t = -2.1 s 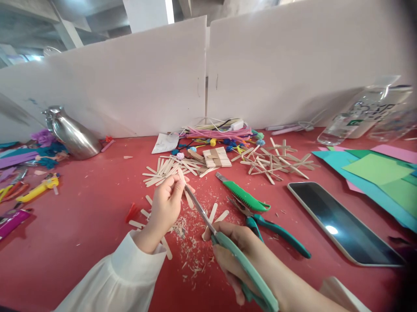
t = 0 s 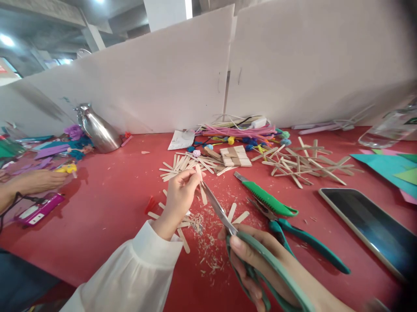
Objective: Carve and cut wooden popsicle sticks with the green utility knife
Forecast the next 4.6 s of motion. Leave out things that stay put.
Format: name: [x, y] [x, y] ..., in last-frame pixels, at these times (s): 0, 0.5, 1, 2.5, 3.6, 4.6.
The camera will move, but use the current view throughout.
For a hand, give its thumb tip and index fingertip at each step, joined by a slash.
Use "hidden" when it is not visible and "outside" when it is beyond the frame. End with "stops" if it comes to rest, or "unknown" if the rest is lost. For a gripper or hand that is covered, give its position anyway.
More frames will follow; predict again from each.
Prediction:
wooden popsicle stick: [201, 185] [202, 186] [202, 185] [198, 179] [203, 183] [233, 194]
green-handled scissors: [237, 236] [237, 236] [238, 237] [242, 239] [243, 235] [285, 200]
left hand: [201, 174]/[204, 179] [202, 174]/[206, 180] [201, 174]/[205, 179] [195, 169]/[198, 178] [201, 173]/[203, 183] [222, 189]/[214, 191]
right hand: [227, 237]/[237, 258] [225, 237]/[236, 259] [222, 240]/[236, 258] [229, 237]/[222, 237] [229, 245]/[231, 239] [268, 198]/[271, 197]

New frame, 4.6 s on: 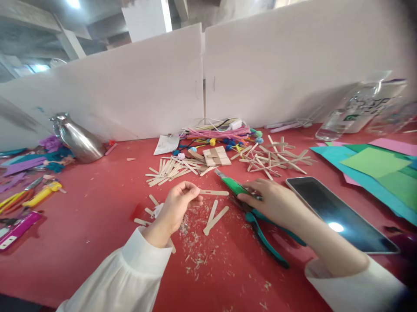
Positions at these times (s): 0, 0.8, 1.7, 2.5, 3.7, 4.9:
wooden popsicle stick: [212, 192] [213, 191] [221, 201] [215, 204] [199, 203] [199, 205]
green-handled scissors: [253, 192] [262, 193] stops
green utility knife: [235, 186] [238, 186] [246, 183] [231, 197] [216, 219] [218, 221]
left hand: [201, 189]/[195, 192] [206, 196]/[207, 190] [215, 207]/[215, 210] [214, 204]/[211, 222] [199, 192]/[200, 200] [200, 192]/[200, 202]
right hand: [243, 192]/[247, 192] [236, 193]/[239, 192] [230, 191]/[232, 194] [221, 203]/[220, 203] [226, 225]/[215, 213] [224, 229]/[220, 233]

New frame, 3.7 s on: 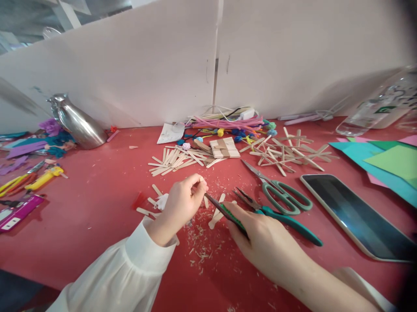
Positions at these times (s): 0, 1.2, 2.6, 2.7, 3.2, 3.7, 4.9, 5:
wooden popsicle stick: [205, 196] [206, 198] [210, 193] [207, 192] [208, 185] stops
green utility knife: [231, 218] [234, 220] [236, 219] [236, 215] [237, 215] [243, 218] stops
left hand: [207, 185]/[207, 193] [208, 185]/[206, 195] [209, 183]/[208, 190] [207, 182]/[206, 189] [205, 180]/[206, 187] [201, 176]/[202, 182] [204, 180]/[207, 184] [203, 179]/[207, 183]
right hand: [234, 220]/[222, 207] [232, 224]/[227, 228] [239, 222]/[228, 204] [240, 221]/[230, 203] [240, 220]/[229, 204] [233, 219]/[233, 230] [236, 219]/[229, 219] [234, 220]/[231, 224]

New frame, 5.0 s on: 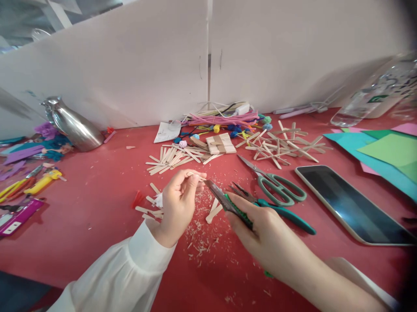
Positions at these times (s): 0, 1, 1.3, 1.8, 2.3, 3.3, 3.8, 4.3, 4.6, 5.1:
wooden popsicle stick: [201, 179] [226, 189] [208, 168] [210, 169] [212, 169] [213, 170] [210, 168] [211, 171] [211, 176] [208, 176]
green utility knife: [236, 209] [254, 183] [239, 198] [237, 203] [237, 204] [238, 222] [234, 205] [231, 202] [227, 198] [233, 203]
left hand: [198, 175]/[202, 179] [219, 191]/[216, 199] [200, 175]/[201, 178] [200, 177]/[201, 182] [201, 177]/[202, 183] [204, 178]/[204, 186] [203, 177]/[203, 183] [206, 180]/[206, 187] [206, 184]/[207, 191] [202, 181]/[202, 190]
right hand: [230, 213]/[227, 217] [240, 183]/[246, 192] [233, 202]/[224, 187] [231, 207]/[220, 189] [228, 207]/[227, 209] [220, 204]/[229, 220] [225, 207]/[234, 217] [227, 205]/[231, 212] [240, 210]/[233, 207] [234, 207]/[231, 206]

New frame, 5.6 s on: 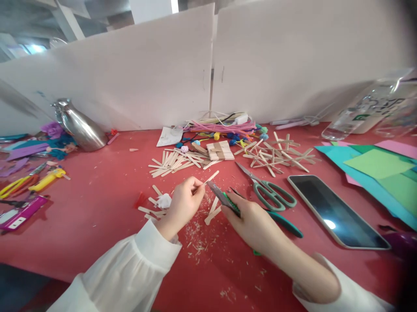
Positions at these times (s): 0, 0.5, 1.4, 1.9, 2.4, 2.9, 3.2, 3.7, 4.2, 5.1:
wooden popsicle stick: [208, 179] [209, 177] [206, 181] [198, 182] [200, 183] [200, 183] [200, 182] [201, 183] [202, 184] [201, 180]
green utility knife: [230, 204] [234, 197] [228, 181] [216, 201] [216, 202] [215, 201] [214, 202] [214, 201] [214, 201] [220, 202]
left hand: [204, 186]/[202, 193] [205, 181]/[203, 187] [207, 178]/[203, 191] [193, 173]/[188, 185] [196, 173]/[191, 185] [197, 174]/[194, 186] stops
right hand: [225, 206]/[225, 210] [228, 199]/[232, 206] [218, 183]/[226, 189] [220, 208]/[210, 199] [223, 209]/[213, 201] [221, 211]/[210, 206] [220, 213]/[209, 205] [222, 210]/[212, 201] [226, 216]/[213, 198] [226, 208]/[215, 201]

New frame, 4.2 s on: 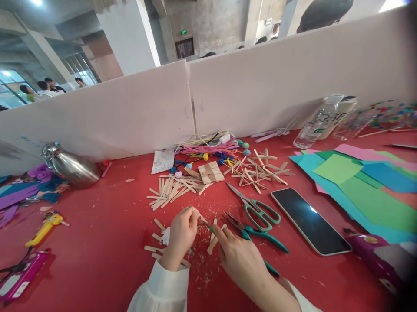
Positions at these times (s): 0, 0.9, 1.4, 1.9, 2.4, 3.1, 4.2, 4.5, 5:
wooden popsicle stick: [201, 218] [200, 214] [200, 217] [198, 218] [201, 218] [200, 218] [220, 221] [200, 203] [201, 204]
green utility knife: [215, 231] [220, 233] [217, 234] [221, 234] [218, 236] [227, 230] [237, 213] [223, 228] [221, 231]
left hand: [196, 211]/[197, 222] [197, 210]/[197, 222] [198, 214]/[200, 222] [195, 215]/[196, 224] [198, 216]/[199, 225] [193, 212]/[196, 220] [215, 228]/[214, 238] [198, 212]/[200, 218] [197, 212]/[198, 217]
right hand: [227, 246]/[213, 227] [226, 239]/[216, 231] [225, 245]/[215, 229] [223, 240]/[215, 234] [225, 245]/[215, 227] [220, 230]/[218, 235] [226, 216]/[230, 215] [217, 231]/[221, 236] [216, 234]/[218, 242]

